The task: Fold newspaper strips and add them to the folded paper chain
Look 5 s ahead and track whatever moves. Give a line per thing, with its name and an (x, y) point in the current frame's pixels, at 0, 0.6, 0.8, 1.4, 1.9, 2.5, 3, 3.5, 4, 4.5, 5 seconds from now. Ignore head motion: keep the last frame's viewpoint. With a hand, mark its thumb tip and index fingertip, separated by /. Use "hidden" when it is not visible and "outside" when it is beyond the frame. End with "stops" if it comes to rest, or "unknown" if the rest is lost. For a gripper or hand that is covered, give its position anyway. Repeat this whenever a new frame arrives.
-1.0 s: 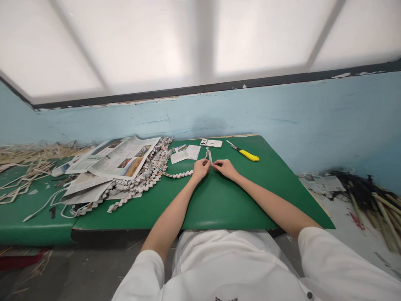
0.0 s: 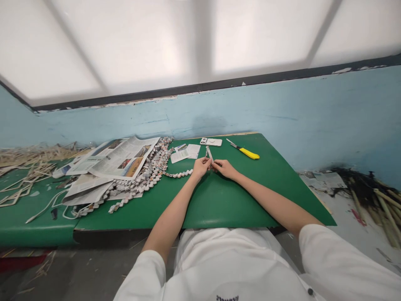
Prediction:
folded newspaper strip: (210, 156) (211, 157) (215, 157) stops
right hand: (211, 163)/(213, 170) (213, 161)/(214, 168) (215, 159)/(213, 164) (216, 159)/(212, 155) (215, 162)/(208, 157) (215, 157)/(217, 165) (214, 158)/(216, 164) stops

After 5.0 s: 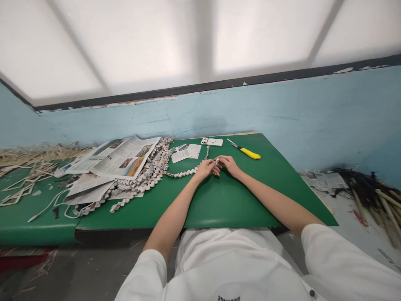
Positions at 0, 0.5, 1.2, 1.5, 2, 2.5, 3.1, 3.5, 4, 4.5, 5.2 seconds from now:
folded paper chain: (185, 174) (185, 174) (185, 174) (185, 174) (185, 174) (185, 174) (185, 174) (185, 174) (185, 172) (187, 173) (195, 184)
left hand: (219, 161)/(218, 166) (218, 161)/(217, 165) (218, 160)/(217, 165) (218, 160)/(217, 165) (218, 161)/(217, 166) (215, 162)/(217, 165) (214, 159)/(212, 161) (214, 164)/(213, 161) (207, 162)/(207, 155) (207, 165)/(210, 157) (218, 166)/(214, 159)
right hand: (218, 158)/(215, 162) (215, 159)/(217, 163) (216, 158)/(217, 163) (216, 158)/(217, 163) (217, 158)/(217, 162) (214, 162)/(212, 162) (212, 164)/(215, 163) (211, 168)/(214, 170) (212, 169)/(216, 174) (217, 158)/(218, 163) (216, 159)/(214, 163)

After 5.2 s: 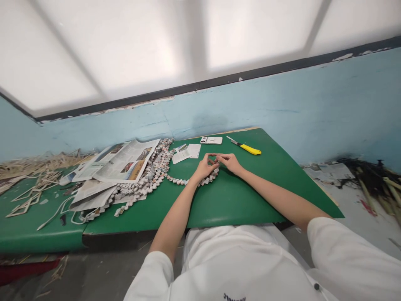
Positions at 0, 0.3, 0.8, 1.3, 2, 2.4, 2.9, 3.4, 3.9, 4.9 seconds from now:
right hand: (216, 157)/(215, 162) (221, 151)/(219, 155) (218, 154)/(219, 153) (216, 158)/(216, 161) (217, 157)/(217, 161) (217, 157)/(219, 162) (218, 156)/(221, 163) (220, 156)/(224, 163) (220, 155)/(223, 162) (216, 157)/(218, 160)

